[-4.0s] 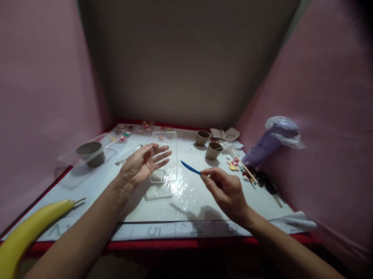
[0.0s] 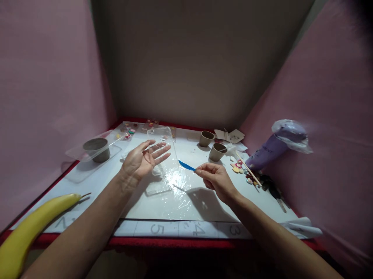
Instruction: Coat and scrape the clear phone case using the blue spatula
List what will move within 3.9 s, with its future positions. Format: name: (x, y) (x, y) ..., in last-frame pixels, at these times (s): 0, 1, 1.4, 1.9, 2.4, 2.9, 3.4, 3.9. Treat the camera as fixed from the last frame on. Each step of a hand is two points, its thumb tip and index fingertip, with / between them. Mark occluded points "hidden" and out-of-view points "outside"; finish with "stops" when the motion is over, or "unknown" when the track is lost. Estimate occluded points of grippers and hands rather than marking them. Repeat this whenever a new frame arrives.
blue spatula: (188, 167) (190, 167) (186, 164) (183, 173) (176, 190) (183, 158) (183, 168) (205, 174)
right hand: (195, 171)/(198, 175) (198, 169)/(195, 172) (194, 167)/(191, 170) (192, 175)/(189, 178) (187, 189)/(185, 192) (194, 166)/(189, 166) (197, 178)/(189, 175) (213, 177)/(211, 182)

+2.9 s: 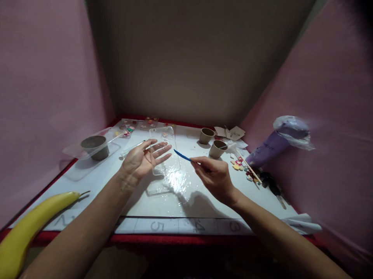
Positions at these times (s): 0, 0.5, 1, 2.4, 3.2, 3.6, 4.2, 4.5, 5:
blue spatula: (183, 156) (183, 166) (206, 171) (201, 181) (201, 196) (213, 193) (195, 172) (182, 162) (183, 170)
right hand: (194, 163)/(189, 164) (197, 176)/(189, 172) (213, 174)/(211, 179) (210, 185)/(208, 190) (212, 200)/(211, 205) (222, 198)/(222, 203) (206, 181)/(202, 182) (195, 174)/(187, 168) (195, 183)/(188, 179)

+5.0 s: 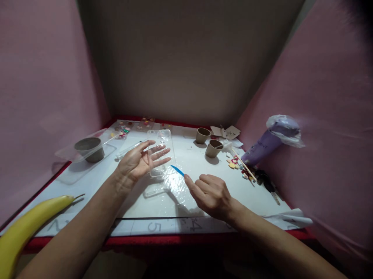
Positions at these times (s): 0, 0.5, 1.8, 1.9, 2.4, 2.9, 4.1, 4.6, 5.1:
clear phone case: (162, 153) (168, 157) (168, 161) (168, 162) (169, 162) (169, 164) (168, 163) (168, 164) (166, 161)
blue spatula: (178, 170) (180, 149) (170, 165) (168, 174) (176, 169) (179, 158) (179, 163) (179, 166) (172, 185)
left hand: (153, 144)/(153, 143) (160, 146)/(163, 147) (162, 149)/(165, 150) (162, 149)/(164, 150) (163, 150)/(165, 150) (165, 150)/(167, 151) (164, 150)/(166, 151) (164, 151)/(166, 152) (161, 151)/(162, 149)
right hand: (191, 183)/(183, 179) (189, 160)/(185, 155) (183, 178)/(176, 174) (183, 186)/(176, 181) (188, 184)/(183, 178) (190, 171)/(183, 165) (191, 175)/(185, 170) (193, 179)/(185, 174) (188, 198)/(181, 193)

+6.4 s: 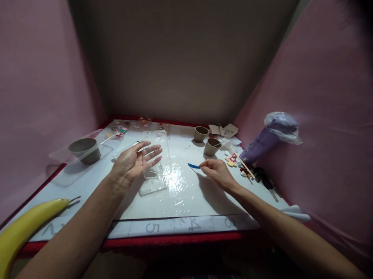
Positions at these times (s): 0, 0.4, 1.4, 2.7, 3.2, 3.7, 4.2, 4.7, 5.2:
clear phone case: (157, 153) (157, 153) (156, 153) (157, 154) (156, 154) (160, 158) (164, 160) stops
blue spatula: (195, 167) (184, 184) (201, 183) (201, 194) (196, 203) (184, 170) (170, 165) (169, 164) (172, 162)
left hand: (148, 145)/(148, 143) (148, 145)/(147, 143) (148, 145)/(148, 143) (148, 145)/(148, 143) (148, 145)/(148, 143) (155, 148)/(155, 146) (156, 150)/(158, 148) stops
right hand: (203, 168)/(200, 171) (194, 184)/(190, 188) (211, 184)/(208, 187) (212, 195)/(209, 198) (207, 205)/(204, 209) (195, 176)/(191, 177) (183, 179)/(176, 176) (181, 169)/(175, 169) (182, 164)/(179, 165)

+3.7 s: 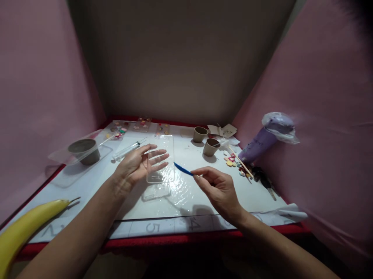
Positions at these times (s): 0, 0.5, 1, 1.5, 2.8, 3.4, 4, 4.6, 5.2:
clear phone case: (160, 158) (163, 161) (163, 161) (164, 162) (150, 148) (146, 145) (146, 145) (145, 145) (141, 143)
blue spatula: (184, 170) (170, 165) (169, 164) (172, 162) (187, 165) (182, 162) (174, 164) (173, 164) (162, 180)
left hand: (154, 148)/(154, 146) (155, 150)/(158, 148) (157, 150)/(158, 148) (157, 150)/(159, 148) (141, 142)/(141, 140) (136, 142)/(136, 139) (134, 142)/(135, 138) (134, 142)/(134, 139) (130, 141)/(129, 137)
right hand: (195, 176)/(191, 177) (183, 178)/(176, 175) (181, 169)/(175, 169) (182, 164)/(179, 165) (195, 167)/(191, 169) (191, 164)/(186, 166) (184, 165)/(177, 167) (181, 165)/(179, 167) (171, 178)/(169, 179)

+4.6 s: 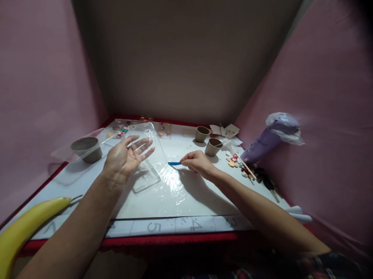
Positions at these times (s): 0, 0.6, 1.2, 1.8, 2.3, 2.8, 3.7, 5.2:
clear phone case: (147, 144) (144, 142) (162, 156) (154, 150) (147, 143) stops
blue spatula: (175, 164) (163, 179) (173, 152) (186, 158) (190, 164) (189, 158) (178, 167) (188, 171)
left hand: (136, 141)/(136, 137) (132, 139)/(131, 136) (154, 146)/(155, 145) (145, 143)/(144, 141) (135, 139)/(136, 136) stops
right hand: (183, 164)/(181, 166) (173, 177)/(171, 179) (184, 161)/(178, 160) (196, 163)/(192, 164) (200, 163)/(198, 166) (197, 155)/(194, 158) (185, 165)/(184, 170) (196, 170)/(196, 176)

